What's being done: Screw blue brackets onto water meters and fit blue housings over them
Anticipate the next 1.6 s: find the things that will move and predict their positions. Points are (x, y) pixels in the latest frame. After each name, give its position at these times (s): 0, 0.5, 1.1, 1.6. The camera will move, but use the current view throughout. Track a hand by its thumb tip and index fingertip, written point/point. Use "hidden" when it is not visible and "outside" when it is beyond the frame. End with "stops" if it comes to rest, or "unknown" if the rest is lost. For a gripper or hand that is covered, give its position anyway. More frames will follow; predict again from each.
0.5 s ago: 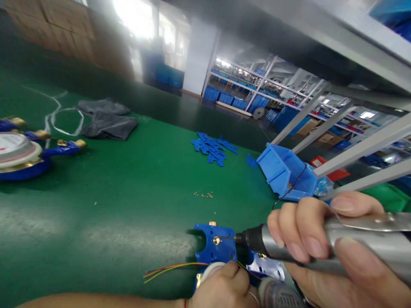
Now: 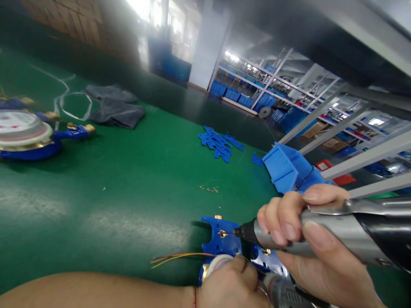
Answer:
silver and black electric screwdriver: (334, 233) (316, 217) (314, 216) (313, 219)
left hand: (261, 300)/(246, 307) (264, 302)/(252, 304) outside/(258, 305) (259, 304)/(253, 306)
right hand: (310, 220)/(316, 203) (290, 206)/(297, 180) (276, 203)/(287, 193) (268, 201)/(281, 198)

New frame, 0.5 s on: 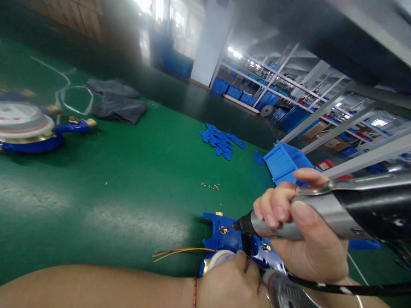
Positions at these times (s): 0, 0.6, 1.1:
right hand: (297, 202)/(305, 176) (282, 199)/(294, 190) (274, 198)/(287, 195)

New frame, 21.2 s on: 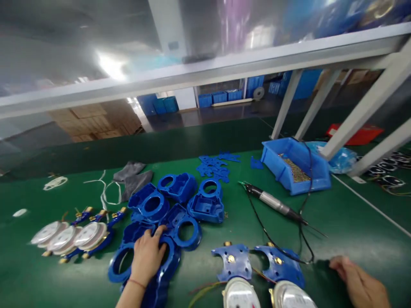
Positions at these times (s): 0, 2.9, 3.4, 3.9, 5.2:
blue plastic meter housing: (207, 204) (209, 193) (204, 245) (259, 246) (226, 227)
water meter with blue bracket and wires: (287, 284) (287, 284) (287, 284) (287, 284) (347, 305)
left hand: (159, 243)/(163, 228) (212, 217)/(211, 213) outside/(200, 306) (223, 289)/(229, 235) (239, 247)/(239, 240)

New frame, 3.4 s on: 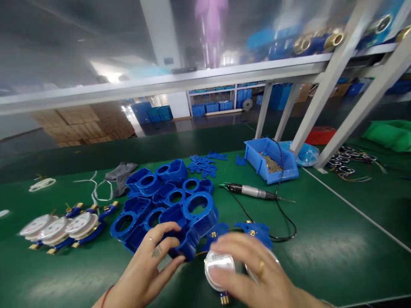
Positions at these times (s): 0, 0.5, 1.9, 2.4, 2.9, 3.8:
blue plastic meter housing: (191, 224) (238, 221) (211, 208) (220, 203) (228, 198) (233, 202)
water meter with blue bracket and wires: (259, 250) (259, 250) (301, 255) (295, 262) (300, 238) (302, 253)
left hand: (180, 258)/(183, 248) (197, 224)/(207, 198) (214, 206)/(215, 203) unknown

